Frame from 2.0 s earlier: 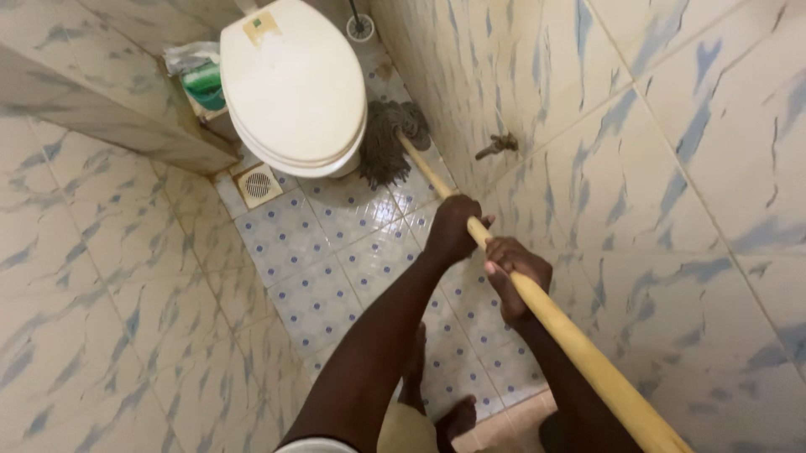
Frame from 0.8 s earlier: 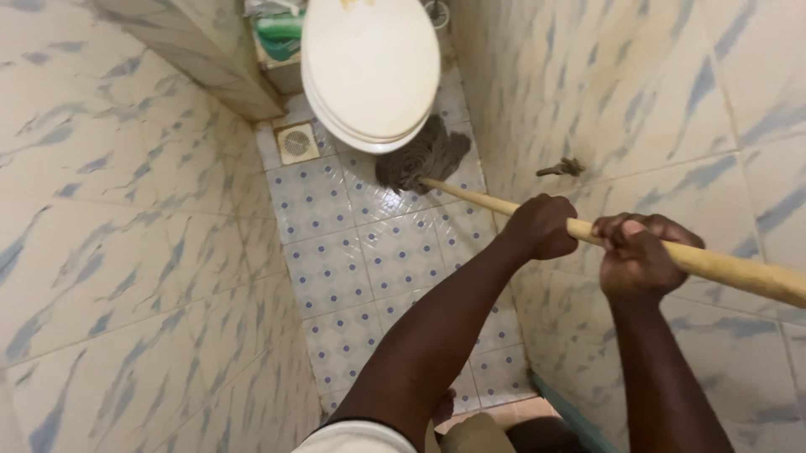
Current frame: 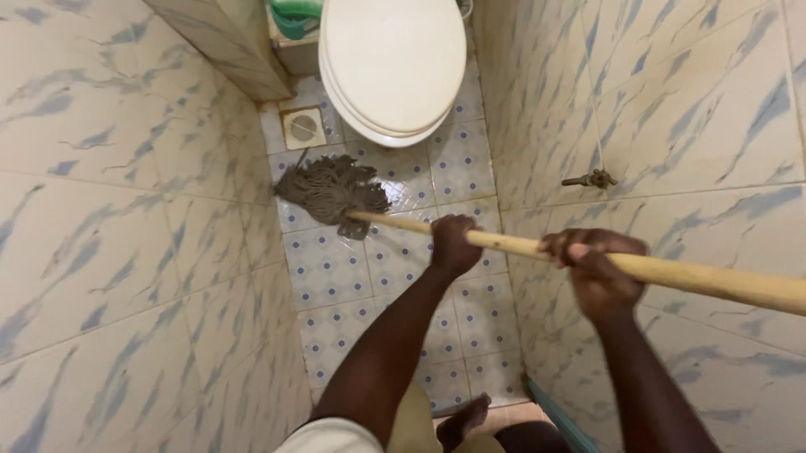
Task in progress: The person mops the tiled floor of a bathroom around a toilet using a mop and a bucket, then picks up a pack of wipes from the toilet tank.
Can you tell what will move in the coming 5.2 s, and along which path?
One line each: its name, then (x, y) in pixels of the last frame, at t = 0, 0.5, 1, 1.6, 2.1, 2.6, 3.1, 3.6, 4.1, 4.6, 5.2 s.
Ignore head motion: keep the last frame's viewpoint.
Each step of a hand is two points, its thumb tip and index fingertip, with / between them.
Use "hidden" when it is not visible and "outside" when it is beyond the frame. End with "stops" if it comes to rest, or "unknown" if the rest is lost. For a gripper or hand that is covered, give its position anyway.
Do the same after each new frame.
string mop with wooden handle: (426, 228) (519, 155) (533, 113) (529, 111) (524, 130) (494, 140) (493, 152) (495, 136) (489, 151) (473, 142) (476, 214)
left hand: (482, 231)/(476, 235) (572, 176)/(564, 175) (570, 151)/(568, 147) (550, 158)/(551, 150) (521, 147)/(514, 136) (496, 151)/(495, 154) (494, 159)/(490, 164) (495, 147)/(489, 149) (493, 186)/(468, 157) (481, 173)/(453, 152) (490, 250)/(461, 225)
right hand: (581, 248)/(588, 272) (683, 180)/(684, 212) (675, 179)/(666, 194) (646, 205)/(627, 212) (613, 224)/(607, 238) (559, 267)/(539, 239) (529, 237)/(525, 225) (529, 219)/(532, 195) (522, 244)/(523, 229) (507, 241)/(509, 221) (512, 323)/(513, 305)

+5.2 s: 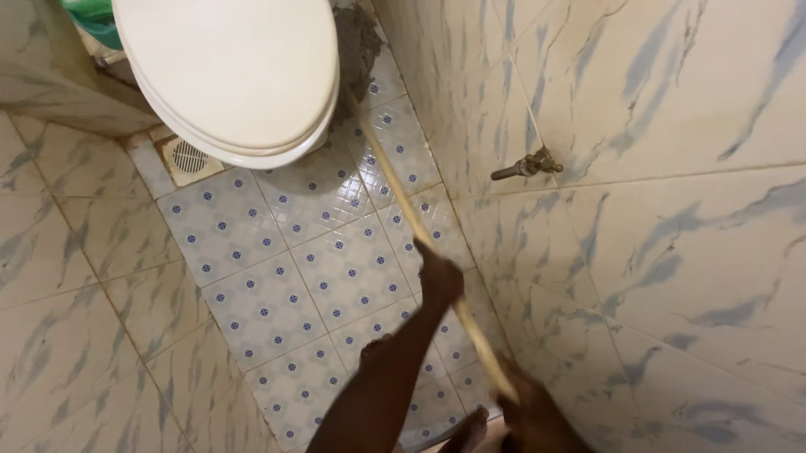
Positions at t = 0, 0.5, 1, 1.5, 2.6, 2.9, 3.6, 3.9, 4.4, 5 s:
string mop with wooden handle: (421, 233) (426, 244) (413, 272) (413, 229) (424, 223) (424, 136) (420, 171) (419, 167) (416, 239) (371, 126)
left hand: (454, 268)/(410, 245) (452, 263)/(413, 245) (433, 277)/(423, 272) (440, 243)/(410, 224) (457, 257)/(416, 230) (456, 171)/(418, 142) (449, 200)/(410, 168) (450, 203)/(411, 169) (443, 263)/(408, 240) (397, 149)/(358, 132)
right hand: (490, 384)/(489, 349) (500, 384)/(497, 353) (443, 363)/(444, 320) (449, 321)/(451, 285) (467, 326)/(469, 299) (457, 233)/(460, 206) (447, 264)/(452, 236) (448, 260)/(453, 233) (457, 326)/(455, 291) (415, 213)/(416, 186)

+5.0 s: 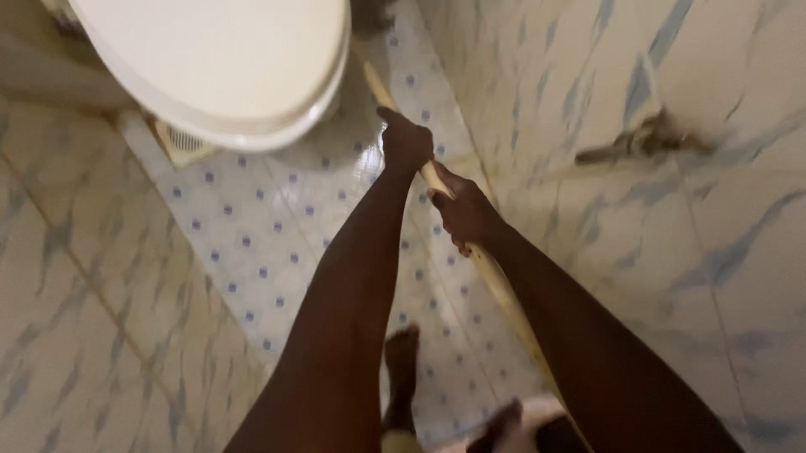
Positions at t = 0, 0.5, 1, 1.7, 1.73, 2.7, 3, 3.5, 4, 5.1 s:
string mop with wooden handle: (385, 102) (489, 317) (462, 281) (457, 236) (436, 231) (328, 283) (387, 221) (484, 122) (470, 142) (369, 173)
left hand: (414, 129)/(368, 108) (495, 322)/(450, 296) (501, 305)/(481, 276) (486, 247)/(488, 213) (493, 240)/(490, 210) (419, 265)/(415, 263) (486, 205)/(479, 205) (592, 119)/(582, 118) (572, 147)/(559, 141) (472, 165)/(462, 163)
right hand: (439, 208)/(438, 174) (538, 416)/(536, 380) (531, 399)/(529, 343) (651, 446)/(626, 406) (644, 433)/(623, 393) (534, 282)/(539, 314) (678, 213)/(681, 264) outside outside (630, 161)/(629, 209)

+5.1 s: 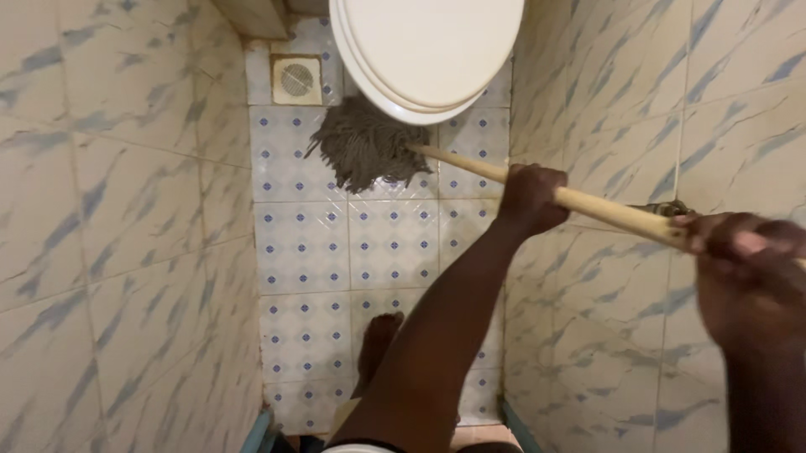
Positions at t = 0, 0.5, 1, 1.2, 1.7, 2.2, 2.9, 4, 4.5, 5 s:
string mop with wooden handle: (501, 175) (592, 187) (565, 199) (544, 206) (414, 226) (490, 260) (501, 284) (612, 269) (600, 277) (620, 291)
left hand: (563, 203)/(556, 198) (661, 226)/(653, 216) (630, 239)/(627, 226) (606, 245)/(603, 237) (465, 260)/(465, 255) (547, 283)/(543, 280) (546, 318)/(546, 309) (660, 312)/(658, 306) (654, 316)/(653, 310) (673, 330)/(670, 323)

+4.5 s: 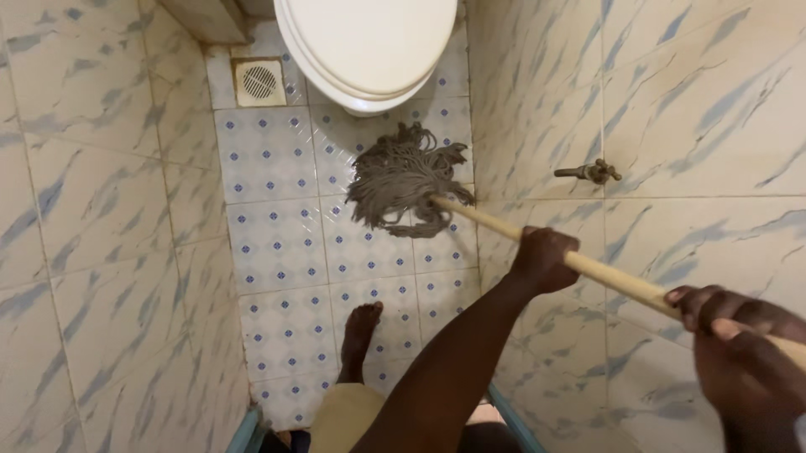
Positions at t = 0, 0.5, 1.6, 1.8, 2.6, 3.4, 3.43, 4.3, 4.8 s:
string mop with wooden handle: (515, 234) (536, 245) (474, 265) (417, 279) (450, 272) (332, 286) (323, 294) (472, 230) (344, 232)
left hand: (575, 268)/(573, 262) (592, 278)/(589, 272) (519, 303)/(520, 296) (464, 310)/(465, 302) (509, 277)/(504, 277) (393, 292)/(390, 288) (384, 295)/(382, 292) (533, 263)/(534, 253) (398, 260)/(400, 256)
right hand: (730, 328)/(733, 358) (751, 336)/(764, 363) (662, 374)/(654, 399) (585, 387)/(581, 392) (650, 339)/(641, 377) (477, 372)/(471, 386) (466, 372)/(462, 387) (660, 320)/(651, 346) (508, 307)/(499, 310)

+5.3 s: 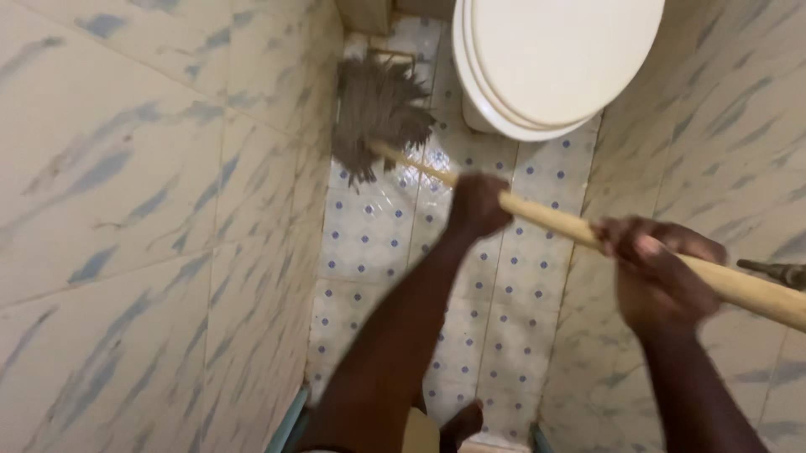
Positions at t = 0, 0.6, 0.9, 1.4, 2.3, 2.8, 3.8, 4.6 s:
string mop with wooden handle: (451, 180) (618, 198) (646, 243) (468, 265) (599, 311) (479, 364) hidden hidden
left hand: (505, 204)/(501, 201) (700, 243)/(693, 232) (718, 309)/(717, 294) (533, 296)/(528, 287) (647, 360)/(649, 348) (558, 357)/(542, 346) outside outside
right hand: (650, 239)/(646, 269) outside/(798, 260) outside/(798, 300) (721, 385)/(716, 422) outside outside unknown

